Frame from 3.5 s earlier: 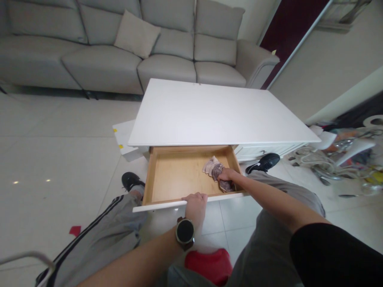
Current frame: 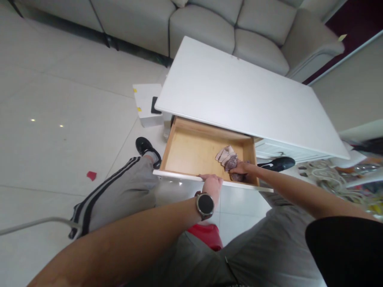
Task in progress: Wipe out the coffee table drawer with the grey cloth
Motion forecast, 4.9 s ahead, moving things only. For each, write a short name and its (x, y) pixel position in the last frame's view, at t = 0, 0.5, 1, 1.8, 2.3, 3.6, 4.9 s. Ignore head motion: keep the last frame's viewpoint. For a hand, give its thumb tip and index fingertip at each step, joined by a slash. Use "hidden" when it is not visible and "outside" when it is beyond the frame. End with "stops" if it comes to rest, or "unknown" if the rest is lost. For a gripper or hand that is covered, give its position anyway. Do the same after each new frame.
grey patterned cloth: (230, 162) (230, 163) (217, 152) (203, 152) (180, 149) hidden (233, 167)
right hand: (231, 172)/(234, 162) (230, 172)/(235, 164) (208, 143)/(211, 150) (196, 164)/(202, 144) (171, 160)/(174, 146) unknown

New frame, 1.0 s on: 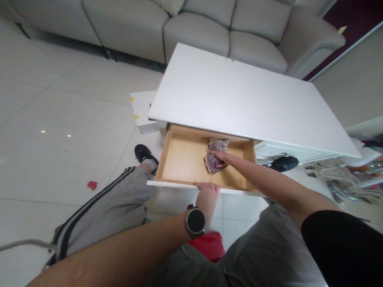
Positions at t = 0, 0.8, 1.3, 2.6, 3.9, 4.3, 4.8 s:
grey patterned cloth: (216, 156) (202, 157) (177, 155) hidden (234, 171) (227, 168) (196, 163)
right hand: (206, 147)/(210, 154) (195, 169)/(200, 148) (168, 167)/(171, 152) unknown

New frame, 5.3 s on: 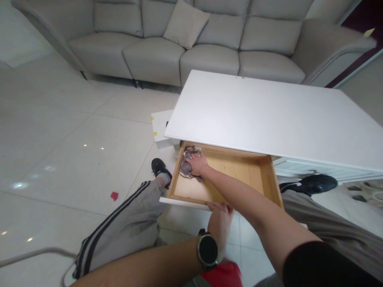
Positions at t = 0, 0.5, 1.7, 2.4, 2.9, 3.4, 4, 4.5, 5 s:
grey patterned cloth: (190, 163) (229, 168) (215, 170) (189, 172) (213, 168) (251, 177) (251, 191) (233, 186) (188, 178)
right hand: (191, 173)/(187, 162) (230, 175)/(225, 162) (216, 185)/(209, 174) (188, 184)/(182, 171) (210, 178)/(206, 163) (251, 185)/(244, 171) (258, 205)/(243, 189) (236, 201)/(226, 183) (185, 193)/(181, 177)

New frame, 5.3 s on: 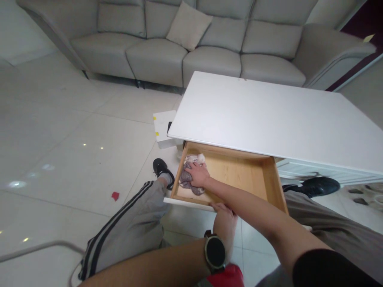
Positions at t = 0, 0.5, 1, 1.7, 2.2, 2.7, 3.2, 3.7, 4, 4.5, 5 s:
grey patterned cloth: (192, 174) (202, 163) (252, 178) (217, 172) (204, 166) (254, 187) (236, 186) (191, 178) (194, 168) (251, 173) (250, 174)
right hand: (188, 183)/(185, 172) (198, 168)/(196, 159) (248, 181)/(247, 169) (211, 179)/(210, 167) (199, 176)/(198, 163) (262, 205)/(245, 182) (243, 201)/(228, 186) (184, 193)/(185, 173) (188, 179)/(189, 163) (241, 178)/(243, 165) (250, 179)/(249, 165)

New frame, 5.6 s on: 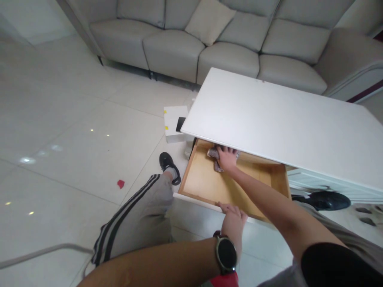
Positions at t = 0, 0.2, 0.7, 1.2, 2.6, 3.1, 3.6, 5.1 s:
grey patterned cloth: (218, 157) (206, 152) (263, 164) (266, 169) (188, 177) (196, 154) (198, 169) (213, 193)
right hand: (218, 157)/(218, 146) (203, 148)/(200, 142) (261, 169)/(255, 161) (262, 177)/(260, 169) (182, 180)/(190, 168) (194, 148)/(198, 146) (192, 168)/(196, 158) (217, 196)/(205, 188)

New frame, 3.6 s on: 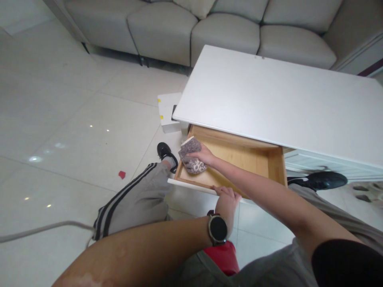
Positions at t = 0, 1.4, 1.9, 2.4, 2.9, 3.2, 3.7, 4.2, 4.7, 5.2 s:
grey patterned cloth: (191, 156) (207, 178) (184, 170) (194, 176) (238, 184) (256, 185) (240, 162) (199, 164) (247, 161) (235, 157)
left hand: (228, 198)/(234, 195) (240, 206)/(248, 198) (232, 207)/(236, 206) unknown
right hand: (185, 156)/(190, 146) (211, 181)/(199, 174) (180, 181)/(183, 163) (193, 184)/(189, 167) (239, 191)/(228, 178) (255, 191)/(245, 175) (236, 173)/(237, 155) (204, 174)/(195, 161) (247, 168)/(247, 152) (236, 158)/(236, 149)

